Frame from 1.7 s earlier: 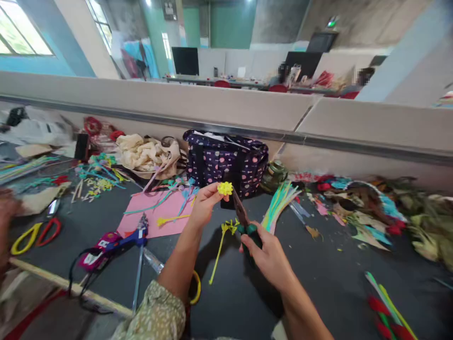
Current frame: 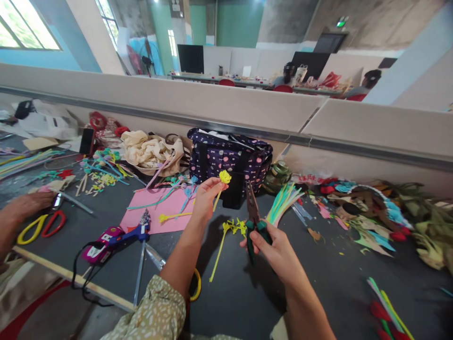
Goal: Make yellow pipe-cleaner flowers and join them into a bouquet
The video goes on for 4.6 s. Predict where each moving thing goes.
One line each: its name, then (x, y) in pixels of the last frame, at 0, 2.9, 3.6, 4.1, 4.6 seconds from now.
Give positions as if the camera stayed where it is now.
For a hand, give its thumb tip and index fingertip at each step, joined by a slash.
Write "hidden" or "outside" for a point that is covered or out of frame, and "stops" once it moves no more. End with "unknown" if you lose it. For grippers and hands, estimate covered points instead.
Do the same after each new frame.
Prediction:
green-handled pliers: (255, 221) hidden (182, 235) stops
yellow pipe-cleaner flower with compact head: (220, 189) (208, 184) (232, 196) (229, 252) (237, 253)
left hand: (224, 184)/(222, 183) (207, 177)/(208, 179) (231, 191)/(230, 189) (231, 242)/(228, 244) (227, 250)/(221, 252)

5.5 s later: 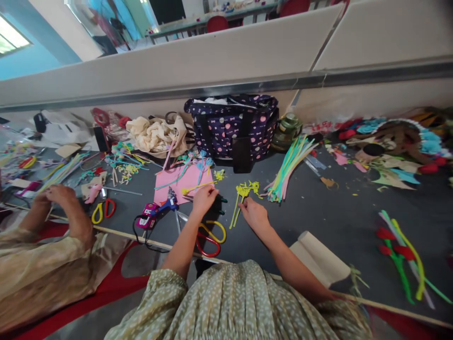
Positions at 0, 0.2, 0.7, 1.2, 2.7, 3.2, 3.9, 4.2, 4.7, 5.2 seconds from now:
green-handled pliers: (217, 200) (217, 200) (217, 200) (217, 200) (217, 200) (217, 200) (217, 200) (217, 200) (204, 206) (209, 200)
yellow pipe-cleaner flower with compact head: (240, 205) (243, 206) (251, 203) (231, 197) (229, 193) (228, 196) stops
yellow pipe-cleaner flower with small head: (235, 207) (235, 206) (233, 202) (224, 196) (222, 200) stops
yellow pipe-cleaner flower with spiky petals: (195, 188) (195, 188) (195, 188) (195, 188) (189, 189) (184, 181) (193, 196) (182, 192) (179, 200) (189, 188)
left hand: (217, 191)/(217, 193) (236, 198)/(232, 200) (234, 195)/(232, 199) (222, 191)/(221, 196) (190, 185)/(192, 185) (187, 180)/(188, 179) (188, 189)/(188, 187) (181, 191)/(178, 190) (175, 198)/(171, 196) (188, 187)/(183, 176)
right hand: (241, 205)/(244, 206) (245, 205)/(245, 205) (252, 202)/(252, 205) (233, 193)/(233, 197) (238, 197)/(238, 200) (230, 201)/(233, 201) (218, 230)/(215, 226) (215, 232)/(212, 226) (209, 218)/(208, 207) (213, 206)/(211, 196)

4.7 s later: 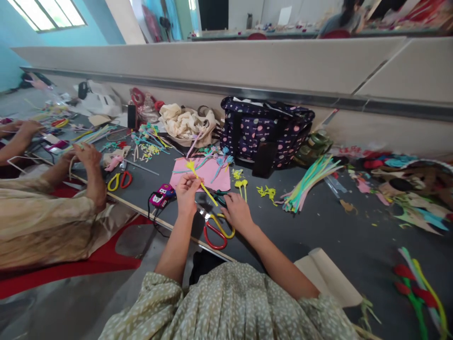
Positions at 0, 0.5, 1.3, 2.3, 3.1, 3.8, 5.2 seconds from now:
green-handled pliers: (218, 197) (224, 193) (309, 164) (300, 165) (288, 172) (291, 170) (293, 170)
yellow pipe-cleaner flower with spiky petals: (201, 183) (218, 172) (264, 148) (259, 146) stops
left hand: (200, 180)/(194, 178) (219, 170)/(215, 160) (265, 149)/(263, 146) (262, 148)/(259, 146) (259, 147)/(256, 146) (260, 148)/(259, 146) (258, 149)/(259, 149)
right hand: (221, 210)/(222, 200) (228, 200)/(227, 189) (298, 180)/(289, 170) (299, 192)/(278, 183) (285, 196)/(274, 187) stops

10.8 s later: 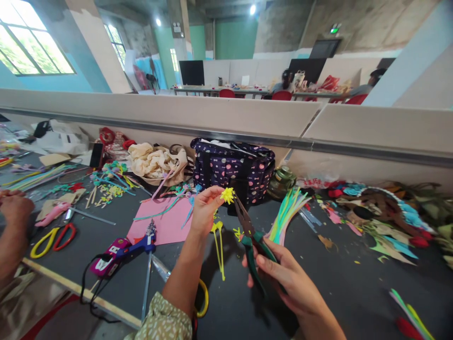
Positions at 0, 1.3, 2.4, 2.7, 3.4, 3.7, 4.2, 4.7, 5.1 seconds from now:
green-handled pliers: (251, 237) (251, 236) (250, 236) (250, 235) (251, 234) (252, 235) (257, 233) (282, 227) (302, 230)
yellow pipe-cleaner flower with spiky petals: (226, 196) (226, 191) (229, 194) (229, 194) (229, 194) (230, 193) (233, 240) (233, 240) (240, 241)
left hand: (226, 198)/(222, 191) (226, 195)/(220, 189) (228, 198)/(223, 192) (227, 198)/(224, 192) (228, 197)/(223, 192) (228, 197)/(227, 193) (234, 203)/(236, 197) (245, 218)/(249, 221) (234, 242)/(236, 241)
right hand: (256, 256)/(250, 255) (257, 259)/(252, 256) (255, 254)/(250, 253) (253, 252)/(251, 254) (254, 252)/(253, 255) (256, 253)/(254, 256) (259, 251)/(257, 250) (283, 246)/(275, 238) (302, 250)/(293, 241)

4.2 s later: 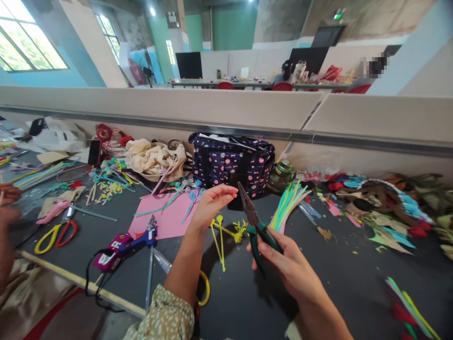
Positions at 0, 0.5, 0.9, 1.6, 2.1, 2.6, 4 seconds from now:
green-handled pliers: (256, 226) (281, 219) (301, 222) (291, 226) (268, 223) (257, 227) (257, 228)
yellow pipe-cleaner flower with spiky petals: (230, 233) (230, 233) (240, 234) (243, 190) (228, 186) (226, 184) (229, 198)
left hand: (233, 196)/(235, 191) (244, 211)/(248, 214) (234, 235)/(236, 234) (246, 195)/(239, 197) (231, 187)/(235, 186) (228, 187)/(229, 189) (232, 192)/(233, 195)
right hand: (258, 243)/(256, 242) (281, 238)/(274, 230) (301, 242)/(292, 232) (296, 249)/(280, 236) (271, 243)/(268, 242) (263, 247)/(257, 245) (262, 245)/(260, 248)

